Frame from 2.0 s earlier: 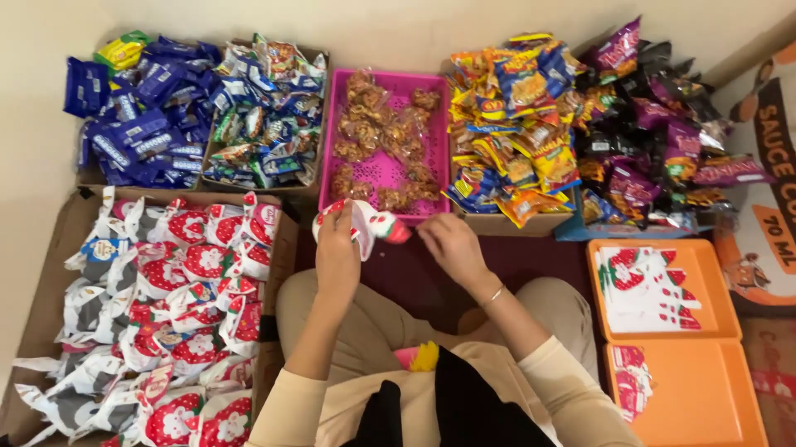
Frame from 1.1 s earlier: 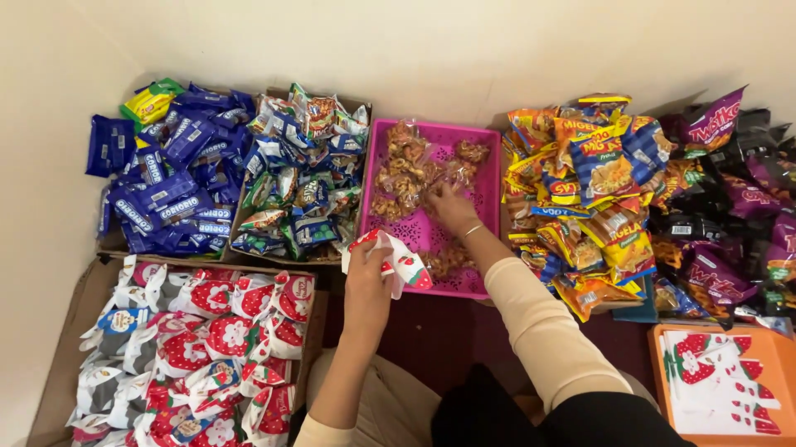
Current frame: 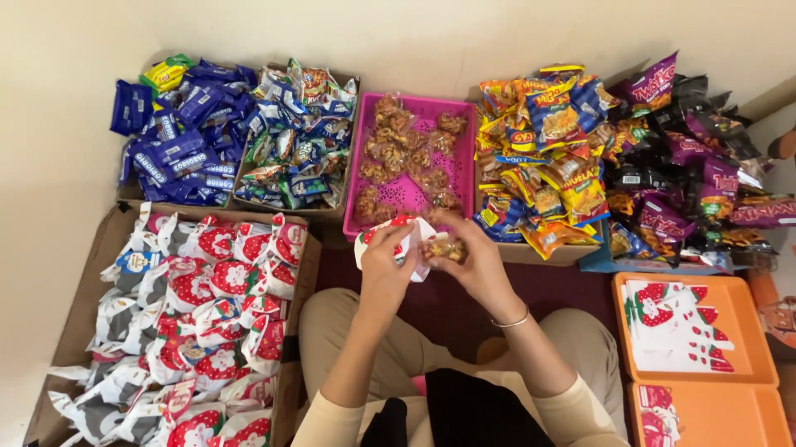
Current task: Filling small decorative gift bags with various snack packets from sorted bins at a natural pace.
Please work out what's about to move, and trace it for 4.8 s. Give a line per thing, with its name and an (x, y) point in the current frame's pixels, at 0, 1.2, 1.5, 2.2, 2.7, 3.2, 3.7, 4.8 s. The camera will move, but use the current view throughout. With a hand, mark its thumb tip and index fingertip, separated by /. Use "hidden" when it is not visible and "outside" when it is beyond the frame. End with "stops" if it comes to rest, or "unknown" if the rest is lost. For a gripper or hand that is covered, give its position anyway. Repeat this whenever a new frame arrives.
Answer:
white strawberry-print gift bag: (400, 245) (416, 285) (414, 279) (397, 270) (348, 242) (322, 243) (318, 235) (363, 261)
small white and orange snack packet: hidden hidden hidden hidden hidden hidden (329, 149) (412, 262)
left hand: (416, 251)/(416, 224) (402, 269)/(398, 237) (392, 263)/(391, 252) (394, 252)/(394, 254) (328, 235)/(323, 237) (313, 243)/(303, 236) (300, 216)/(301, 227) (395, 269)/(402, 268)
right hand: (421, 262)/(433, 214) (433, 281)/(424, 266) (433, 291)/(424, 289) (408, 258)/(408, 253) (353, 181)/(349, 178) (343, 178)/(338, 178) (341, 151)/(345, 141) (397, 272)/(402, 254)

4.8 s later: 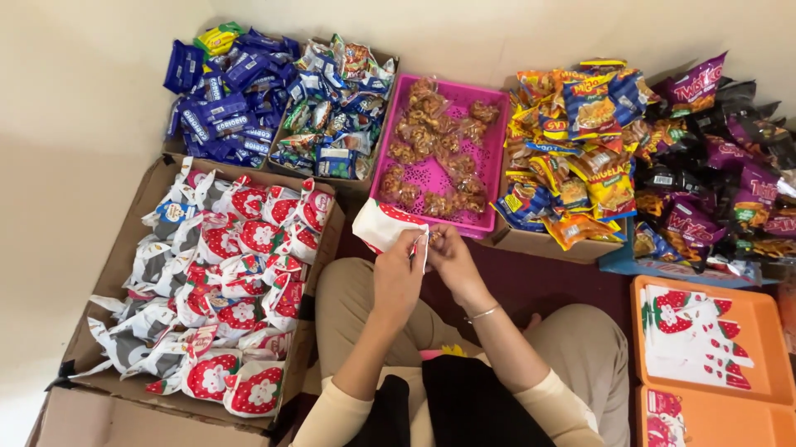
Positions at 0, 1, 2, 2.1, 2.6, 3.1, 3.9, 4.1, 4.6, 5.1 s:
white strawberry-print gift bag: (389, 228) (411, 256) (422, 246) (422, 247) (428, 236) (412, 246) (267, 196) (235, 193) (229, 186) (239, 190)
small white and orange snack packet: (435, 238) (414, 254) hidden hidden hidden hidden hidden hidden hidden hidden
blue Goriorio cookie packet: (231, 123) (231, 123) (231, 123) (231, 123) (231, 123) (231, 123) (231, 123) (231, 123) (231, 123) (222, 108)
left hand: (420, 239)/(426, 240) (400, 237)/(401, 241) (435, 262)/(412, 234) (429, 253)/(411, 235) (428, 234)/(420, 235) (416, 234)/(399, 240) (259, 193)/(251, 198) (223, 191)/(221, 201) (211, 180)/(214, 186) (224, 177)/(227, 183)
right hand: (419, 246)/(426, 230) (430, 251)/(431, 244) (410, 258)/(416, 254) (414, 252)/(422, 246) (439, 240)/(445, 231) (421, 243)/(423, 234) (316, 131)/(316, 119) (282, 145)/(277, 134) (258, 150)/(246, 139) (247, 120)/(250, 94)

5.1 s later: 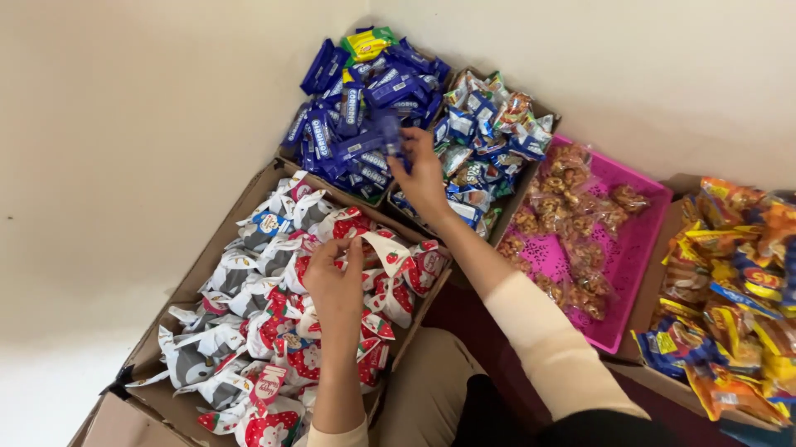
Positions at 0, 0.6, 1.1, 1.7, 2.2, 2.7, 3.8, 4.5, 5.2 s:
white strawberry-print gift bag: (371, 257) (491, 330) (568, 403) (601, 407) outside outside (661, 431) outside outside
blue Goriorio cookie packet: (367, 142) (533, 351) (588, 399) (632, 433) outside outside (670, 439) outside hidden
left hand: (359, 239)/(359, 243) (492, 303)/(492, 305) (557, 363)/(564, 359) (609, 395)/(608, 390) (659, 440)/(652, 428) outside/(637, 419) (612, 410)/(587, 390) outside outside
right hand: (389, 160)/(404, 134) (509, 341)/(535, 346) (603, 394)/(608, 393) (644, 446)/(639, 446) outside outside outside outside outside

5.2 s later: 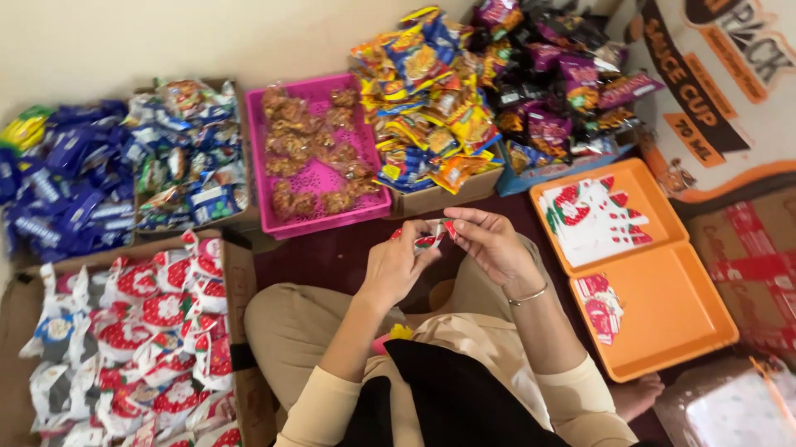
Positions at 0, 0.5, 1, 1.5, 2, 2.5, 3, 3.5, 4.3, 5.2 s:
white strawberry-print gift bag: (425, 236) (485, 260) (512, 266) (516, 253) (506, 248) (476, 250) (411, 256) (379, 270) (408, 258) (388, 244)
pink and white gift tag: hidden hidden (605, 309) (605, 309) (639, 272) (549, 210) (435, 201) (410, 208) hidden (419, 220)
left hand: (438, 248)/(424, 230) (500, 245)/(495, 241) (512, 240)/(519, 244) (511, 246)/(520, 241) (501, 237)/(511, 227) (473, 227)/(478, 220) (418, 240)/(414, 238) (387, 245)/(393, 243) (402, 247)/(404, 241) (388, 207)/(387, 221)
right hand: (456, 225)/(449, 211) (555, 244)/(542, 230) (610, 304)/(611, 305) (603, 283)/(600, 286) (640, 265)/(642, 262) (550, 238)/(554, 219) (432, 234)/(433, 204) (401, 241)/(400, 216) (425, 216)/(442, 209) (420, 224)/(420, 215)

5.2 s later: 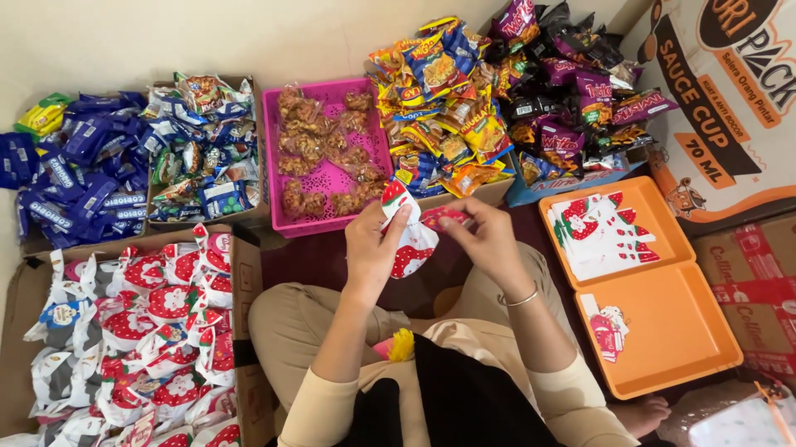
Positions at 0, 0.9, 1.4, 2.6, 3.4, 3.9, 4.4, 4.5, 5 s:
white strawberry-print gift bag: (409, 242) (405, 269) (408, 262) (403, 264) (417, 266) (401, 263) (385, 237) (378, 245) (391, 276)
pink and white gift tag: (442, 220) (428, 264) (432, 260) hidden hidden (424, 279) (402, 261) (390, 275) (406, 275)
left hand: (412, 206)/(409, 220) (380, 199)/(384, 178) (367, 223)/(379, 209) (390, 223)/(389, 212) (414, 257)/(405, 263) (387, 240)/(379, 243) (350, 205)/(348, 212) (342, 202)/(340, 209) (393, 263)/(381, 237)
right hand: (440, 225)/(440, 216) (416, 223)/(409, 229) (431, 208)/(414, 211) (402, 245)/(404, 240) (413, 214)/(416, 215) (399, 258)/(397, 240) (396, 273)/(394, 258) (398, 277)/(398, 267) (398, 247)/(392, 251)

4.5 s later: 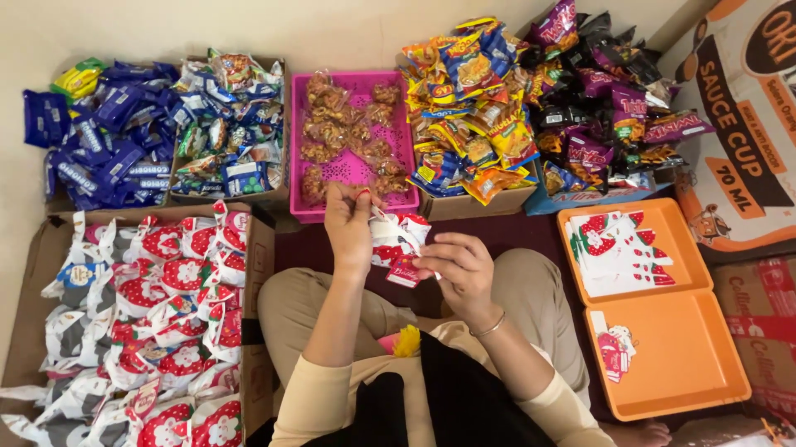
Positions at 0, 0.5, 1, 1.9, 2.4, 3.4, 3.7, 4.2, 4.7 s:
white strawberry-print gift bag: (397, 238) (406, 270) (350, 297) (223, 337) (75, 399) hidden hidden hidden hidden
pink and white gift tag: (405, 269) (421, 271) (373, 292) (245, 336) (90, 405) hidden hidden hidden hidden
left hand: (364, 191)/(362, 198) (409, 257)/(399, 230) (361, 288)/(356, 268) (194, 328)/(197, 324) (28, 407)/(27, 402) (282, 221)/(255, 222) (342, 246)/(351, 242) stops
right hand: (415, 272)/(416, 262) (418, 242)/(411, 246) (352, 268)/(358, 269) (272, 332)/(261, 298) (347, 275)/(343, 265) (455, 259)/(456, 255) (478, 251)/(478, 248) (600, 267)/(601, 258) (584, 254)/(584, 258)

